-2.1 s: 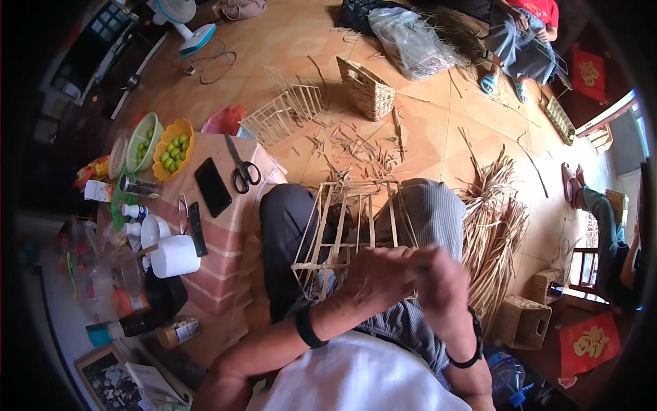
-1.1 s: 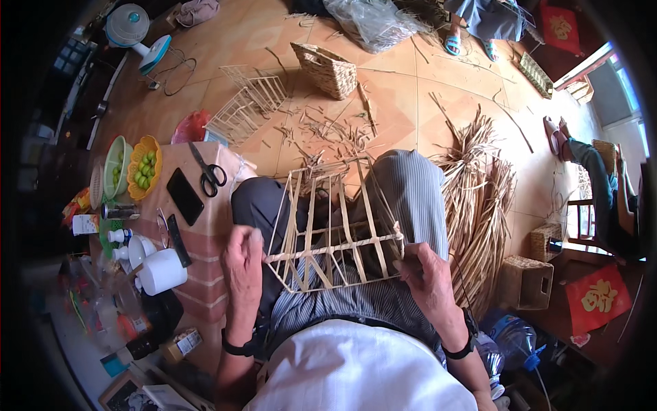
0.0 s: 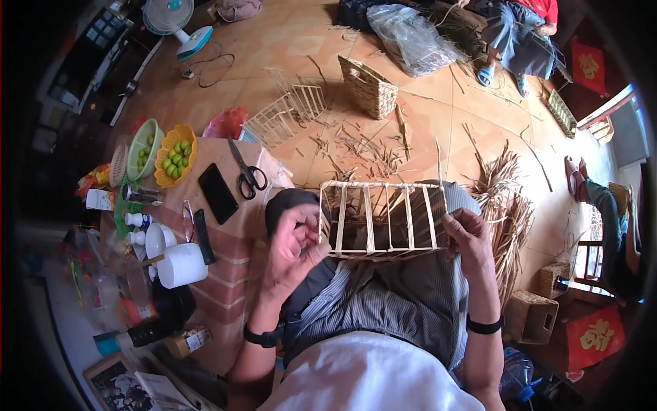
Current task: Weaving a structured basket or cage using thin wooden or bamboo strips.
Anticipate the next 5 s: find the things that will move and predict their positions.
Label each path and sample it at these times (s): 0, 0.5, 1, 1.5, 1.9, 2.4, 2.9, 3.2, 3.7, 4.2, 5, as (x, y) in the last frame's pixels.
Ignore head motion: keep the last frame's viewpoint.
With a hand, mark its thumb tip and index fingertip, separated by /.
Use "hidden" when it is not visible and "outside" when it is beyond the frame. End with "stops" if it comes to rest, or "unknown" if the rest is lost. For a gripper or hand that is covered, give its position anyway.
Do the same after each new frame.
rectangular open basket frame: (382, 220) (381, 221) (355, 221) (337, 226) (322, 233) (323, 233) (324, 235) (325, 235) (329, 234) (341, 226) (378, 220)
long dried fiber strip: hidden hidden hidden hidden hidden hidden hidden hidden hidden (445, 294) (407, 293)
left hand: (330, 243)/(316, 209) (337, 252)/(325, 246) (267, 221)/(275, 218) (289, 228)/(275, 217) (275, 225)/(262, 209) (277, 224)/(263, 208) (279, 231)/(263, 217) (281, 229)/(266, 217) (287, 224)/(272, 213) (297, 221)/(281, 213) (301, 230)/(304, 229)
right hand: (446, 216)/(447, 228) (441, 216)/(441, 226) (517, 230)/(512, 234) (452, 274)/(450, 276) (430, 276)/(438, 264) (441, 269)/(446, 270) (441, 279)/(442, 272) (447, 273)/(452, 271) (413, 305)/(412, 306) (429, 298)/(427, 301) (378, 291)/(384, 299)

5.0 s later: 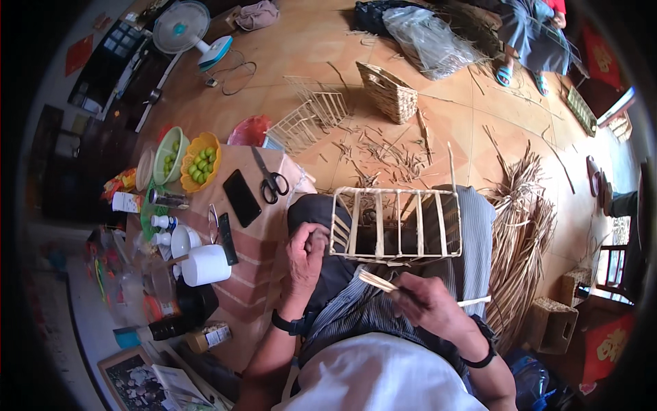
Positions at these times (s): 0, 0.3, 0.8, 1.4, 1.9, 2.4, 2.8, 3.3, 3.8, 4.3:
long dried fiber strip: (421, 297) (401, 292) (398, 288) (398, 285) (407, 294) (405, 306) (401, 310) (421, 207) (407, 191) (371, 169)
left hand: (320, 234)/(324, 233) (331, 244)/(335, 245) (343, 244)/(349, 239) (321, 242)/(321, 240) (345, 256)/(337, 251) (343, 252)/(340, 246) (345, 251)/(345, 246) (349, 254)/(345, 245) (349, 255)/(344, 247) (341, 255)/(345, 243)
right hand: (392, 294)/(397, 303) (366, 283)/(372, 282) (365, 271)/(370, 272) (360, 263)/(366, 267) (357, 265)/(363, 270) (356, 272)/(354, 288) (359, 280)/(351, 297) (493, 193)/(446, 192) (345, 232)/(355, 227) (342, 197)/(351, 194)

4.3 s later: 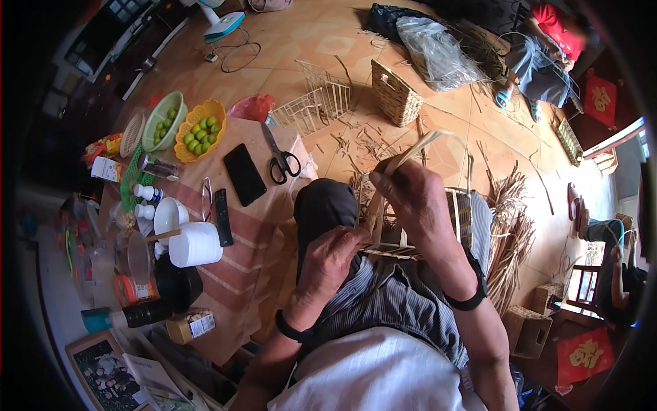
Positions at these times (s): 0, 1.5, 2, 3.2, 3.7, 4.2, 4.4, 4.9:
rectangular open basket frame: (415, 219) (432, 214) (430, 214) (430, 214) (426, 216) (429, 215) (427, 211) (430, 217)
long dried fiber strip: (402, 160) (398, 207) (390, 199) (491, 312) (428, 201) (417, 130) (424, 156) (390, 189)
left hand: (356, 242)/(365, 230) (381, 236)/(383, 227) (384, 241)/(384, 232) (383, 238)/(390, 231) (385, 237)/(385, 222) (376, 232)/(386, 226) (380, 233)/(393, 220) (380, 238)/(401, 222)
right hand: (375, 183)/(382, 181) (387, 262)/(392, 252) (381, 269)/(388, 260) (537, 345)/(514, 363) (416, 205)/(412, 205) (402, 189)/(405, 177) (396, 246)/(402, 236) (365, 269)/(372, 253)

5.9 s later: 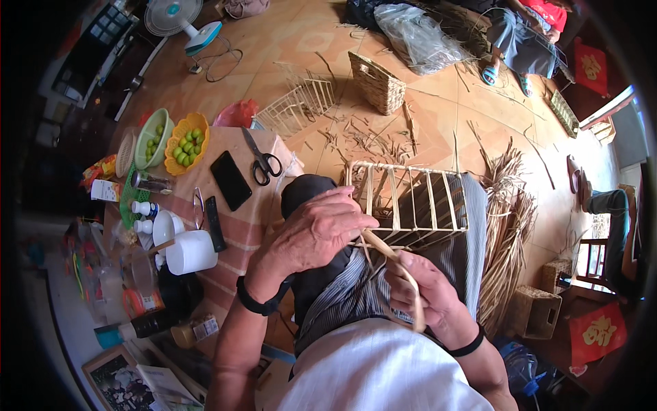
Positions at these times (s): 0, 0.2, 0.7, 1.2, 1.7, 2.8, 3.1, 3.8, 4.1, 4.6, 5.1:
long dried fiber strip: (413, 288) (456, 281) (491, 260) (439, 203) (391, 115) (380, 183) (388, 269) (494, 202) (464, 158) (399, 137) (389, 172)
left hand: (357, 230)/(372, 222) (367, 240)/(372, 222) (369, 227)/(366, 220) (371, 238)/(375, 218) (372, 231)/(379, 224) (370, 234)/(389, 209) (376, 230)/(384, 209) (384, 241)/(387, 218) (379, 238)/(386, 218) (372, 238)/(381, 228) (377, 240)/(387, 225)
right hand: (407, 250)/(399, 268) (466, 262)/(450, 283) (431, 276)/(417, 271) (391, 205)/(404, 207) (374, 129)/(381, 111) (379, 264)/(385, 259) (381, 272)/(383, 278) (522, 204)/(500, 203) (457, 111)/(419, 121) (391, 226)/(395, 232) (377, 262)/(386, 240)

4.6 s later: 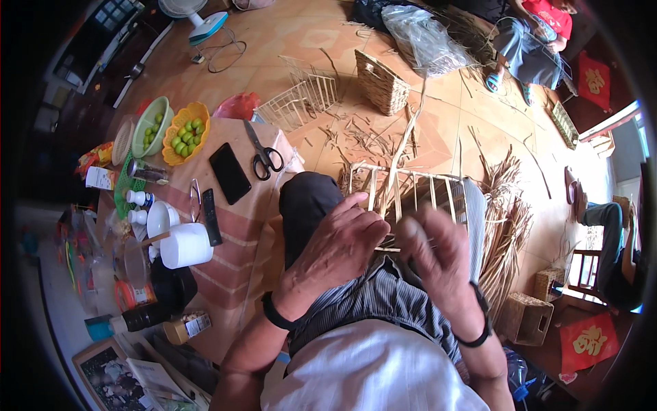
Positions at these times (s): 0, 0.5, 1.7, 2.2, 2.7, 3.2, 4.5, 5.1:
long dried fiber strip: (407, 139) (394, 173) (449, 274) (451, 163) (393, 156) (383, 194) (405, 282) (473, 221)
left hand: (375, 239)/(384, 229) (379, 241)/(390, 227) (388, 234)/(391, 221) (384, 237)/(391, 225) (380, 238)/(396, 219) (382, 238)/(402, 229) (380, 236)/(396, 229) (392, 245)/(403, 230)
right hand: (397, 228)/(401, 234) (377, 263)/(388, 241) (465, 268)/(453, 287) (455, 137)/(413, 138) (393, 256)/(399, 248) (369, 263)/(367, 247) (403, 289)/(402, 304) (481, 189)/(459, 186)

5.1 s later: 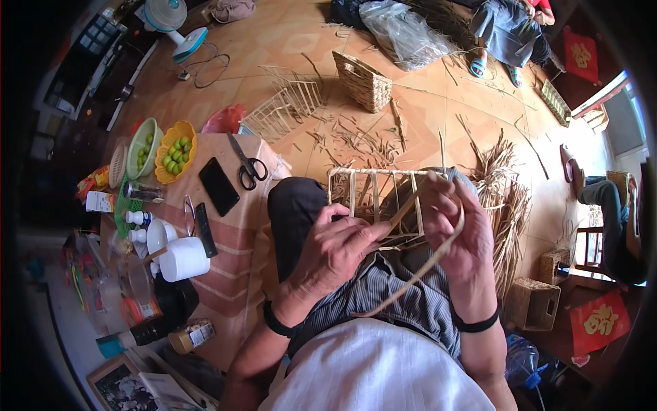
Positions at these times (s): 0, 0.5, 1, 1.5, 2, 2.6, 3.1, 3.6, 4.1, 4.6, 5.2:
long dried fiber strip: (456, 211) (388, 165) (386, 178) (394, 264) (458, 205) (378, 171) (376, 169) (389, 258) (461, 230) (378, 193) (382, 198)
left hand: (375, 243)/(383, 226) (373, 240)/(375, 235) (370, 241)/(375, 240) (368, 241)/(374, 235) (378, 246)/(393, 234) (379, 241)/(393, 216) (385, 240)/(398, 216) (380, 235)/(389, 214) (384, 245)/(390, 236) (377, 244)/(385, 230) (386, 241)/(397, 226)
right hand: (462, 176)/(437, 176) (416, 198)/(397, 211) (372, 267)/(377, 248) (396, 263)/(390, 278) (471, 185)/(439, 188) (412, 230)/(399, 233) (378, 260)/(392, 247) (389, 263)/(391, 258) (470, 209)/(449, 224) (418, 203)/(398, 223) (386, 260)/(392, 261)

